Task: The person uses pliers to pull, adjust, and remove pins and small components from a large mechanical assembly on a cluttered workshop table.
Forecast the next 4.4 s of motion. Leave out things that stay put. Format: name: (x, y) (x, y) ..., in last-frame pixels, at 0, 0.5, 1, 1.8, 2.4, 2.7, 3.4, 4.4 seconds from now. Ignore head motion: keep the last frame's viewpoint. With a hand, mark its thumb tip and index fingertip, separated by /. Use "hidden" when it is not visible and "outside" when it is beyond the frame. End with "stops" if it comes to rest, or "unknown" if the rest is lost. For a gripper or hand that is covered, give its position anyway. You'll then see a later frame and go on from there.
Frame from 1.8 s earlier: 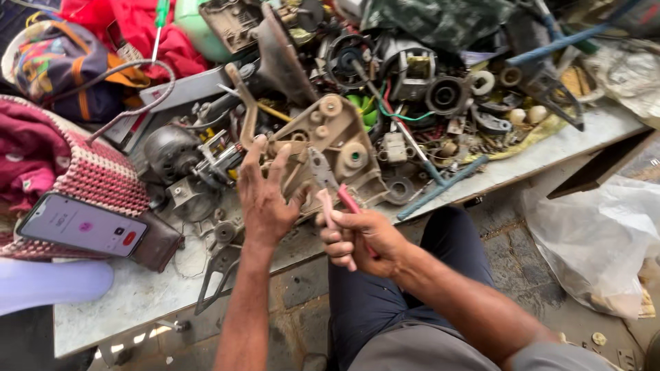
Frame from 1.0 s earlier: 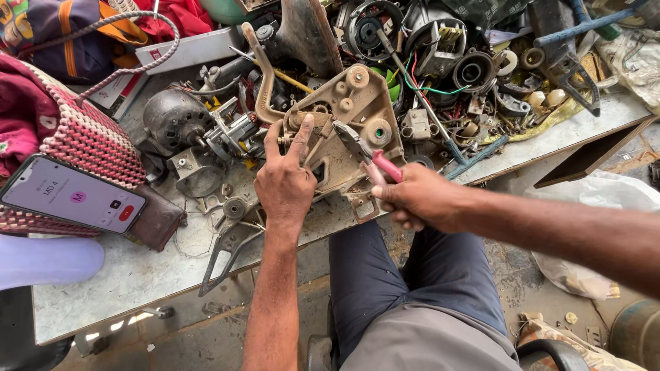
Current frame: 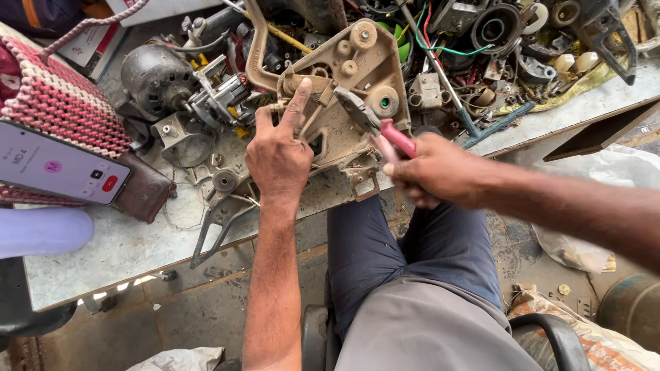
pliers with pink-red handles: (381, 131) (360, 139) (376, 137) (377, 144) (375, 138) (378, 134) (381, 134) (371, 146)
left hand: (291, 128)/(303, 82) (290, 125)/(297, 84) (291, 129)/(304, 86) (314, 109)/(303, 83) (317, 111)/(301, 83) (317, 113)/(300, 85) stops
right hand: (384, 168)/(395, 178) (367, 168)/(357, 178) (384, 165)/(377, 176) (387, 169)/(362, 163) (388, 160)/(363, 158) (393, 155)/(368, 154) (377, 173)/(390, 178) (377, 178)/(363, 173)

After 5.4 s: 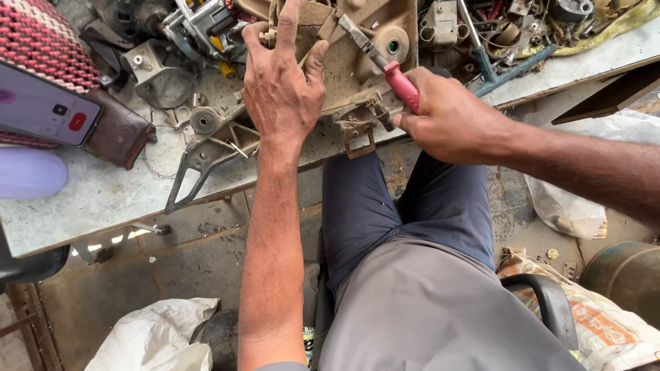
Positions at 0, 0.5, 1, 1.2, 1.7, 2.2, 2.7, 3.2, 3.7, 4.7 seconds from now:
pliers with pink-red handles: (390, 69) (406, 76) (478, 46) (420, 22) outside outside outside outside (407, 17) (459, 172)
left hand: (326, 43)/outside (338, 41)/outside (345, 48)/outside (332, 52)/(305, 4) (325, 46)/(290, 5) (326, 45)/(285, 3) (322, 45)/(280, 3) (323, 43)/(279, 2) (325, 43)/(280, 0) (342, 26)/(301, 23)
right hand: (396, 121)/(406, 107) (402, 121)/(404, 128) (479, 94)/(469, 67) (443, 57)/(429, 26) outside outside outside outside (448, 13)/outside (452, 194)/(449, 188)

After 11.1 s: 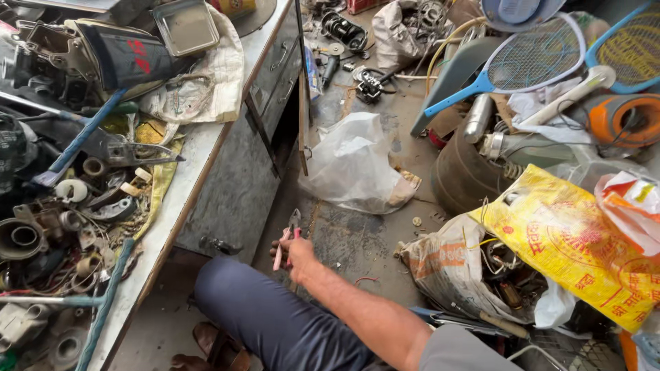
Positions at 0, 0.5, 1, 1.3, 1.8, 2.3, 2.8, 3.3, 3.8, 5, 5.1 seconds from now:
pliers with pink-red handles: (290, 235) (329, 182) (314, 188) (315, 172) (228, 212) (25, 292) (14, 301) (45, 300) (21, 301) outside outside
right hand: (282, 235)/(281, 231) (324, 193)/(324, 183) (309, 197)/(310, 194) (303, 182)/(306, 175) (235, 225)/(216, 204) (54, 296)/(9, 287) (23, 289)/outside (42, 282)/(20, 288) (29, 292)/(12, 302) (10, 289)/outside (8, 285)/outside

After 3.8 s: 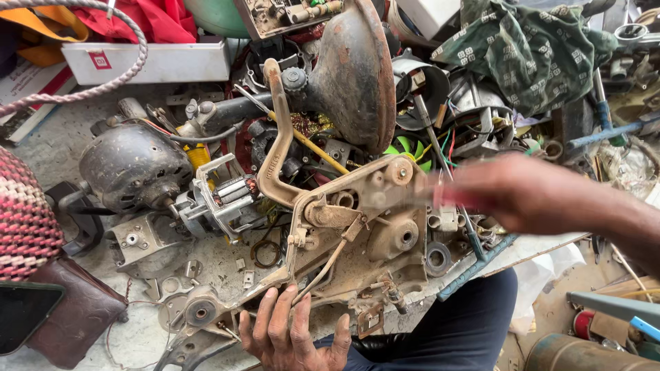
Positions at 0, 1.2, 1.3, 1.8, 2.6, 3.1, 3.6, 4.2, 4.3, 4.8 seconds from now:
pliers with pink-red handles: (435, 195) (441, 171) (438, 180) (444, 158) (424, 208) (422, 200) stops
left hand: (344, 316)/(306, 299) (347, 317)/(296, 292) (348, 318)/(296, 291) (347, 318)/(295, 291) (348, 314)/(293, 289) (346, 314)/(291, 285) (345, 317)/(291, 285) (343, 317)/(291, 284) (343, 316)/(289, 284) (344, 310)/(315, 280)
right hand: (457, 202)/(425, 185) (463, 191)/(428, 177) (464, 186)/(428, 179) (468, 185)/(431, 166) (473, 212)/(407, 184) (486, 203)/(414, 178) (494, 201)/(417, 174) (496, 196)/(419, 175) (498, 201)/(415, 177) (512, 212)/(423, 178)

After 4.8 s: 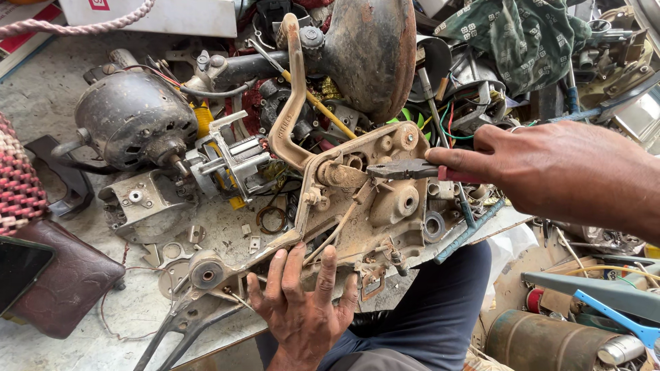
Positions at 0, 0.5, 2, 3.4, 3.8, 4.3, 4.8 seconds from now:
pliers with pink-red handles: (435, 171) (466, 168) (429, 205) (421, 242) (417, 224) (419, 213) (425, 208)
left hand: (354, 277)/(331, 247) (355, 277)/(332, 247) (373, 200)/(346, 148) (344, 186)/(377, 128) (346, 187)/(377, 133) (355, 193)/(372, 135) (387, 197)/(406, 153)
right hand: (521, 180)/(438, 149) (519, 175)/(467, 149) (440, 232)/(420, 214) (423, 278)/(412, 277) (428, 269)/(423, 263) (434, 248)/(437, 238) (447, 248)/(437, 220)

